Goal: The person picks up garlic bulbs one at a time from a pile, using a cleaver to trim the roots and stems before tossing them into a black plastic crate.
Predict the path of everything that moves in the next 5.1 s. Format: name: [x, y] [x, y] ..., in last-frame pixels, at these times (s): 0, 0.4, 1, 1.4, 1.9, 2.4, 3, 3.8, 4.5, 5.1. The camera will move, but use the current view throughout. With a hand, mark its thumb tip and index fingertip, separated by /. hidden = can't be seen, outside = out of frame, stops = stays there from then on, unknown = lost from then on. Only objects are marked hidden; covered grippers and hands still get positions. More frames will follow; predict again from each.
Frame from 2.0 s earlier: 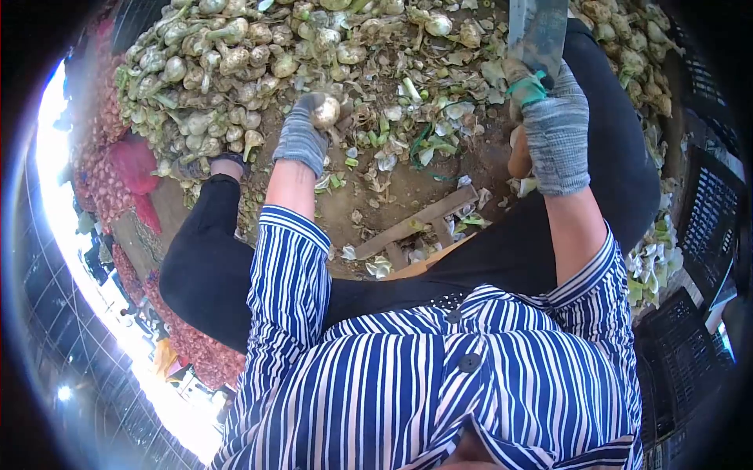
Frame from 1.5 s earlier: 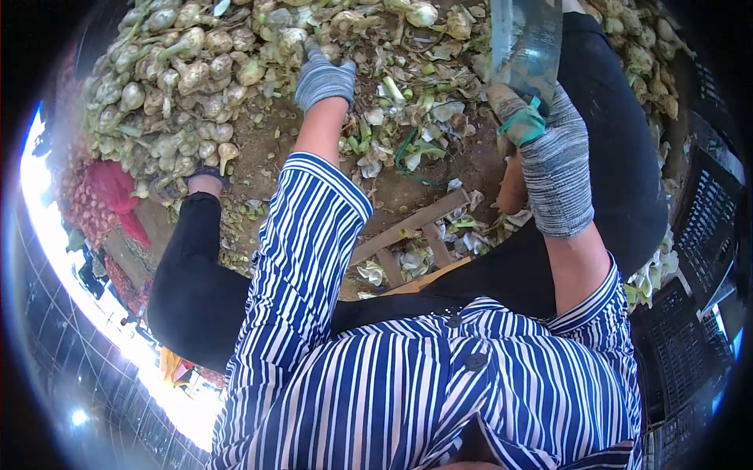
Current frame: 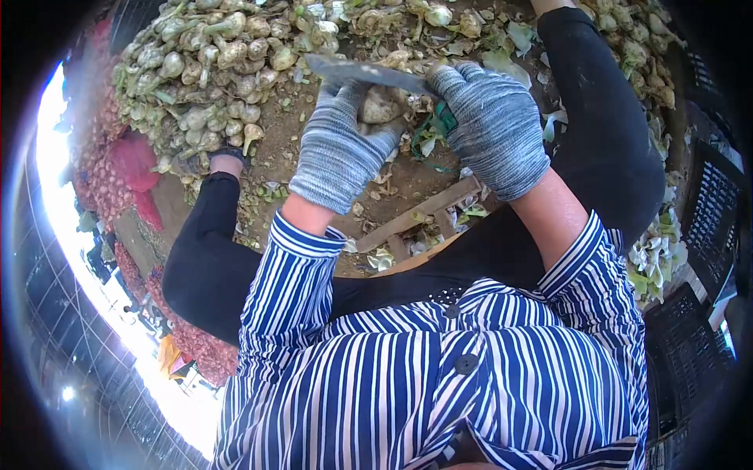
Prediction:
steel cleaver with wooden handle: [374, 74] [377, 84] [374, 71] [368, 103] [338, 169] [412, 41] [560, 31] [557, 16] [348, 137] [372, 75]
white garlic bulb: hidden hidden [370, 174] [362, 178] [357, 200] [321, 224] hidden hidden hidden hidden
large dirt-stained garlic bulb: [379, 106] [354, 120] [374, 111] [357, 126] [354, 135] [316, 158] hidden hidden hidden hidden
white garlic bulb with long stem: [438, 15] [438, 15] [438, 15] [438, 15] [438, 15] [438, 15] [438, 15] [436, 31] [377, 96] [325, 118]
left hand: [403, 125]/[380, 88] [378, 139]/[353, 95] [372, 138]/[368, 103] [367, 151]/[363, 112] [350, 165]/[365, 134] [336, 196]/[320, 140] unknown
right hand: [450, 106]/[440, 82] [456, 109]/[448, 90] [428, 119]/[425, 100] [441, 132]/[430, 111] [410, 160]/[398, 141] [465, 74]/[458, 63] [528, 57]/[523, 56] [524, 53]/[527, 41] [439, 137]/[422, 114] [443, 104]/[434, 80]

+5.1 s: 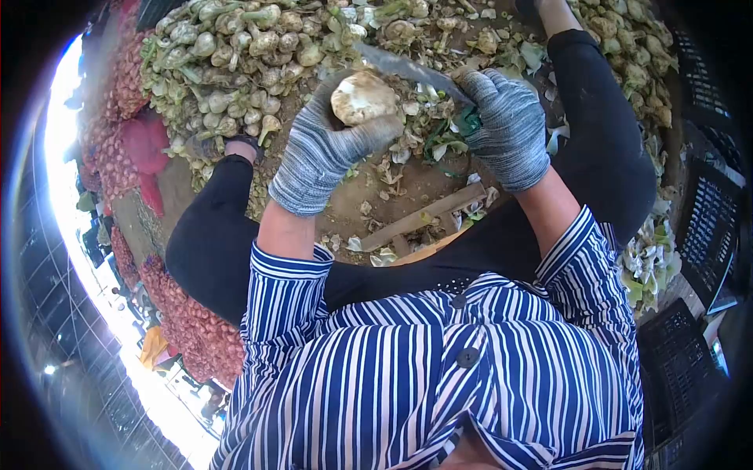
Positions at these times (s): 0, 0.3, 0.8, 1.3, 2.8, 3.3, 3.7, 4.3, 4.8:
steel cleaver with wooden handle: [407, 69] [431, 40] [501, 35] [510, 46] [440, 70] [466, 44] [502, 52] [491, 40] [453, 49]
white garlic bulb with long stem: [362, 100] [360, 93] [344, 94] hidden hidden hidden hidden [426, 161] [418, 169]
brownish garlic bulb with green stem: hidden hidden hidden hidden [300, 74] [406, 107] [399, 115] [457, 89] [438, 112]
left hand: [392, 127]/[369, 79] [376, 99]/[369, 74] [330, 74]/[356, 70] [367, 69]/[339, 68] [328, 78]/[326, 73] [418, 115]/[407, 100] [404, 115]/[399, 105] [446, 121]/[449, 105] [448, 131]/[449, 106]
right hand: [466, 102]/[460, 80] [453, 110]/[458, 90] [489, 100]/[490, 77] [490, 94]/[497, 82] [484, 111]/[478, 94] [456, 89]/[454, 85] [474, 84]/[481, 72] [479, 77]/[474, 76] [467, 106]/[471, 82]

